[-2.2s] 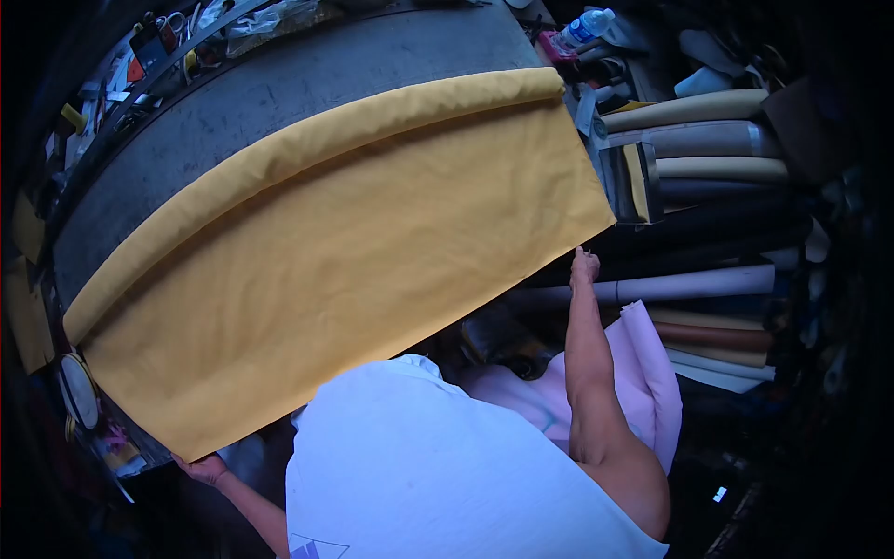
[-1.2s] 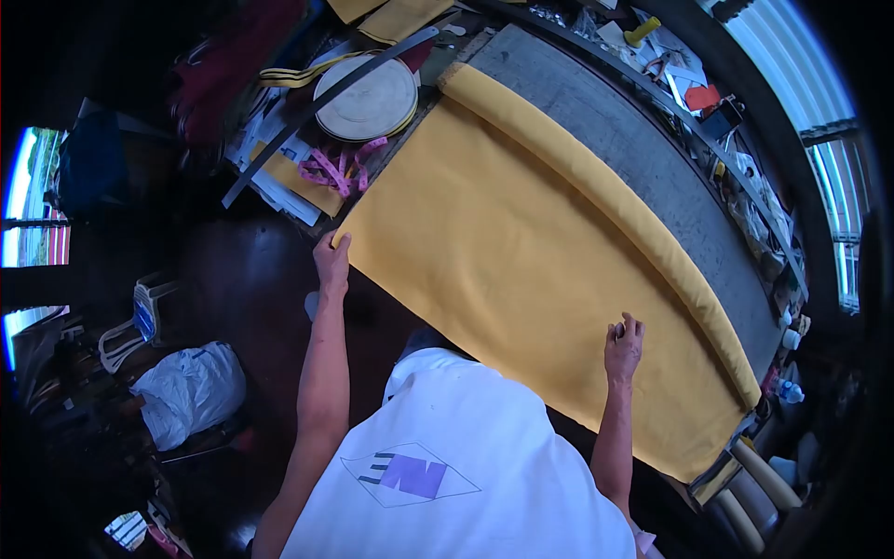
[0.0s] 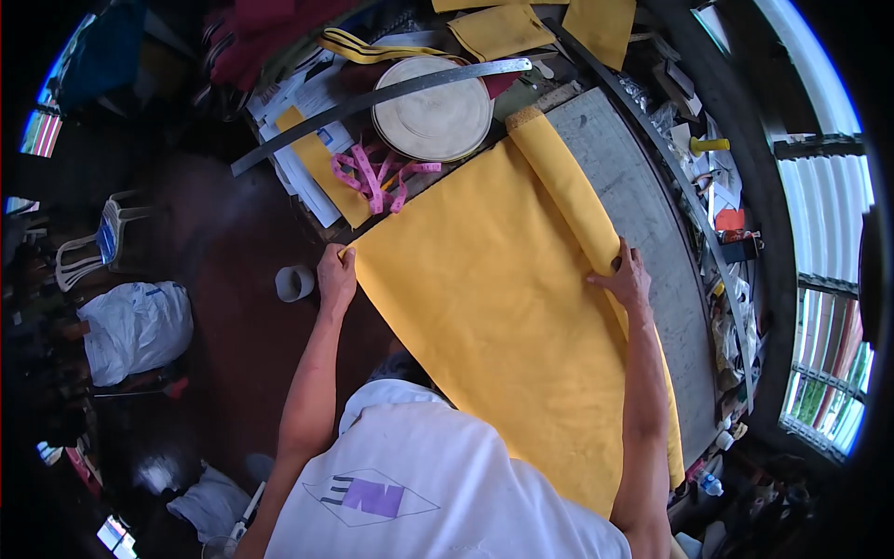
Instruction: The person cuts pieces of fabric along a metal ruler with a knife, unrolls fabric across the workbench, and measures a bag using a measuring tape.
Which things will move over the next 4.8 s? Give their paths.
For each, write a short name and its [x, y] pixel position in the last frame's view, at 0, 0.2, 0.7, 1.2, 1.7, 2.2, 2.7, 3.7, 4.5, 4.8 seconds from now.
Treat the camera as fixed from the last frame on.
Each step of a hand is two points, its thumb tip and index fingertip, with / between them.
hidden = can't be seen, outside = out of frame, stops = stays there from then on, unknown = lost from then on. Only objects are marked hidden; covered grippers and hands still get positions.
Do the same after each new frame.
yellow fabric roll: [510, 300] [515, 301] [550, 368] [568, 405] [584, 427] [593, 435] [593, 436] [584, 386] [566, 311] [566, 311]
small cutting knife: [617, 263] [626, 281] [588, 406] [549, 487] [564, 517] [570, 538] [602, 539] hidden [599, 477] [539, 452]
left hand: [351, 251]/[345, 250] [392, 233]/[389, 217] [398, 158]/[401, 127] [518, 440]/[549, 420] [527, 483]/[533, 484] [527, 483]/[533, 483] [551, 496]/[556, 495] [618, 458]/[622, 444] [555, 487]/[557, 470] [461, 513]/[456, 495]
right hand: [594, 279]/[621, 238] [608, 284]/[638, 258] [538, 456]/[565, 445] [549, 488]/[556, 487] [573, 513]/[564, 517] [597, 533]/[587, 533] [605, 535]/[602, 537] [632, 509]/[643, 506] [602, 478]/[610, 471] [536, 454]/[550, 443]

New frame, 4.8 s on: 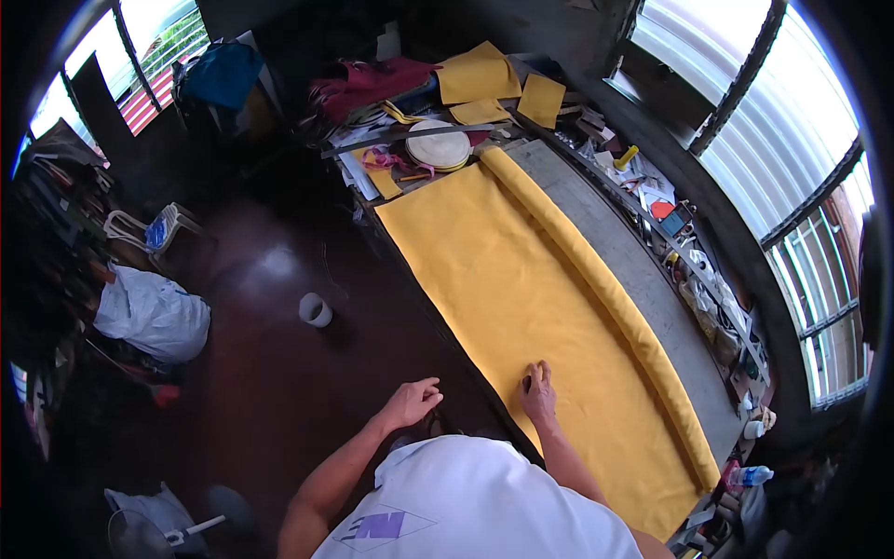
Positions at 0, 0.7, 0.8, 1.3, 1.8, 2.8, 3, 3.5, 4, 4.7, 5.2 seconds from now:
small cutting knife: [527, 383] [504, 287] stops
pink measuring tape: [384, 159] [384, 159] [384, 159] [384, 159] [390, 159] [377, 145] [376, 134] [381, 148] [386, 133] [385, 104] [388, 115]
left hand: [441, 396]/[438, 381] [262, 85]/[237, 70] [253, 100]/[247, 64] [273, 139]/[277, 135] [327, 135]/[331, 133] [358, 142]/[363, 141] [356, 128]/[360, 127] [367, 64]/[369, 58] [291, 129]/[293, 129] [286, 105]/[278, 103] [321, 88]/[323, 83]
right hand: [523, 382]/[534, 364] [460, 232]/[462, 219] [431, 208]/[430, 197] [401, 177]/[399, 172] [399, 167]/[406, 161] [387, 148]/[395, 149] [389, 142]/[394, 145] [394, 152]/[396, 156] [431, 128]/[432, 126] [423, 102]/[430, 100] [421, 115]/[426, 113]

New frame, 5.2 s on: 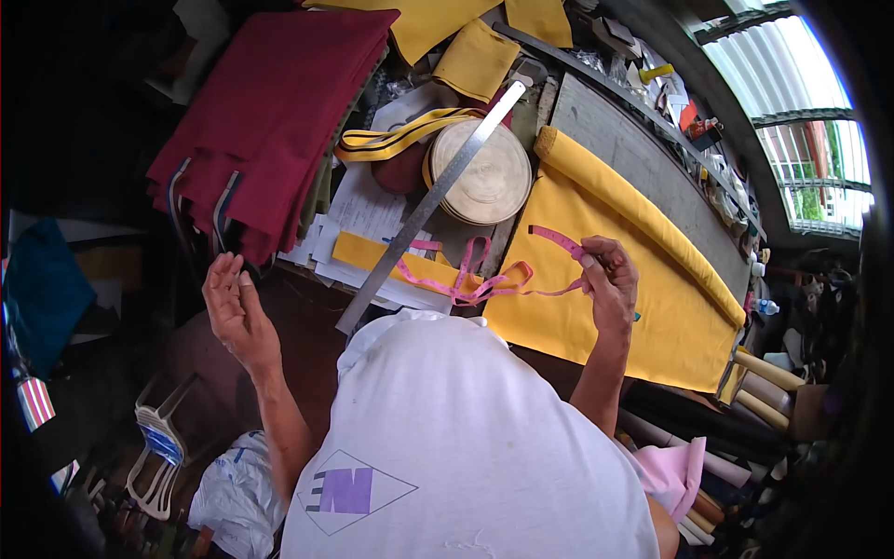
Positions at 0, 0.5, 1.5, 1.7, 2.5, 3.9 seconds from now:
pink measuring tape: [510, 277] [465, 269] [263, 85] [261, 86] [260, 89] [257, 96]
left hand: [240, 276]/[224, 255] [435, 290]/[434, 278] [220, 134]/[221, 134] [220, 136]/[224, 135] [218, 136]/[223, 134] [216, 144]/[219, 143]
right hand: [583, 259]/[583, 244] [536, 230]/[526, 210] [291, 41]/[297, 32] [289, 39]/[296, 31] [292, 41]/[303, 34] [290, 51]/[306, 36]

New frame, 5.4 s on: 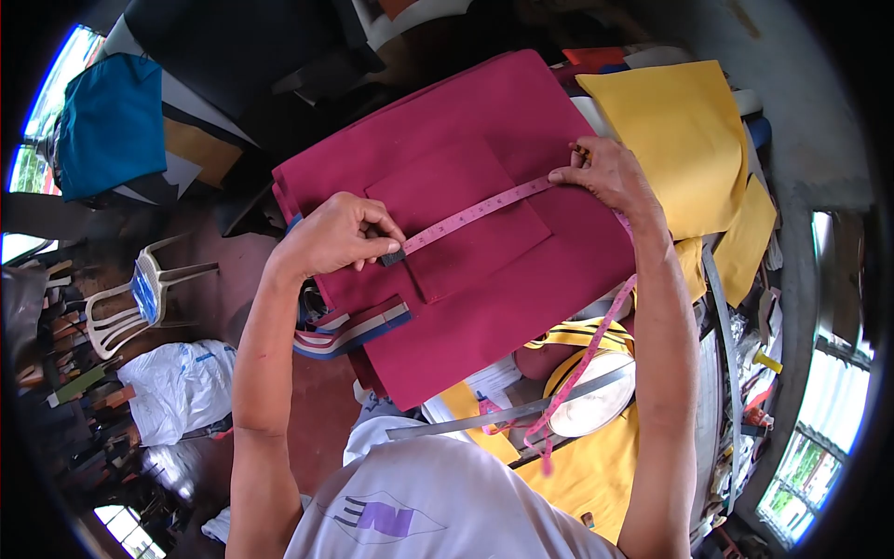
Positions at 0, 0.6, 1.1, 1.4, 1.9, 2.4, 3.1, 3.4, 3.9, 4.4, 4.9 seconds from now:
pink measuring tape: [478, 211] [485, 209] [481, 209] [479, 211] [496, 220] [488, 513] [505, 263] [513, 269] [520, 268] stops
left hand: [393, 247]/[400, 243] [395, 247]/[402, 245] [392, 251]/[400, 246] [392, 248]/[400, 245] [401, 258]/[396, 245] [418, 489]/[426, 472] [444, 168]/[441, 138] [484, 258]/[476, 195] [482, 251]/[469, 186] [478, 241]/[469, 187] [479, 235]/[467, 188]
right hand: [552, 179]/[584, 172] [552, 180]/[583, 172] [547, 182]/[578, 173] [548, 181]/[578, 171] [583, 189]/[610, 185] [536, 534]/[540, 531] [558, 337]/[574, 338] [560, 336]/[575, 345] [560, 328]/[580, 332] [559, 332]/[574, 333] [556, 322]/[571, 324]

